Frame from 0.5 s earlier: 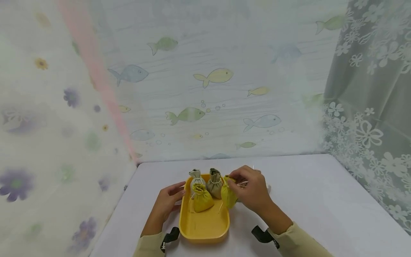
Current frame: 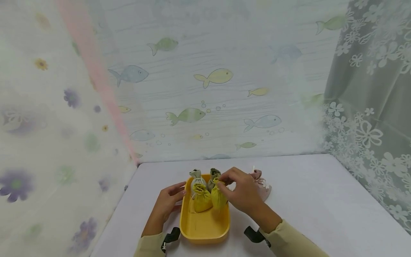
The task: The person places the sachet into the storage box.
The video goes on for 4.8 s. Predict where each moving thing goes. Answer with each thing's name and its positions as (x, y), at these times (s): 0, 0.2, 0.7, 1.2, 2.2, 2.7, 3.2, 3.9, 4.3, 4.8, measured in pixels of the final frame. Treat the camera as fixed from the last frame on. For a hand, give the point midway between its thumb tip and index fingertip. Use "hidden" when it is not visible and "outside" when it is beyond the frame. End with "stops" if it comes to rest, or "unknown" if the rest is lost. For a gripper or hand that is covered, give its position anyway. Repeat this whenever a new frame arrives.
yellow drawstring sachet: (218, 196) (218, 196) (215, 201) (215, 206) (213, 202) stops
right hand: (216, 182) (215, 183) (214, 187) (214, 191) (230, 184) (240, 180) (242, 179) (243, 178) stops

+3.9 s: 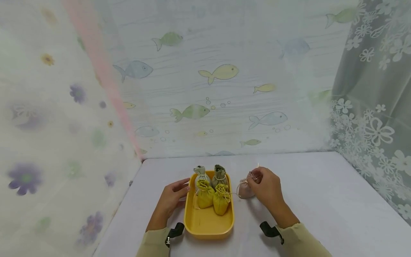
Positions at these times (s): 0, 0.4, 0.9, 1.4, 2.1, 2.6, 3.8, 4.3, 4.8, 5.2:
pink drawstring sachet: (245, 189) (246, 189) (245, 190) (244, 189) (240, 191) (230, 200) (208, 215) (204, 219) stops
right hand: (248, 176) (247, 175) (247, 173) (245, 172) (241, 174) (231, 183) (207, 203) (203, 208) (203, 210) (210, 203)

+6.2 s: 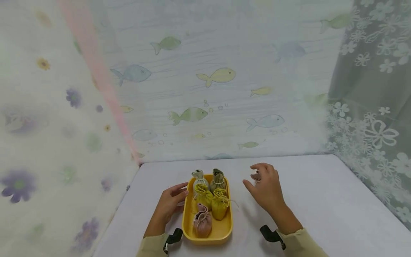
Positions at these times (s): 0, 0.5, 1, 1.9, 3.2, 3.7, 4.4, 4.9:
pink drawstring sachet: (258, 180) (258, 180) (263, 184) (264, 194) (254, 205) (242, 214) (227, 219) (221, 227)
right hand: (245, 175) (256, 173) (255, 178) (257, 174) (249, 174) (244, 179) (232, 187) (221, 196)

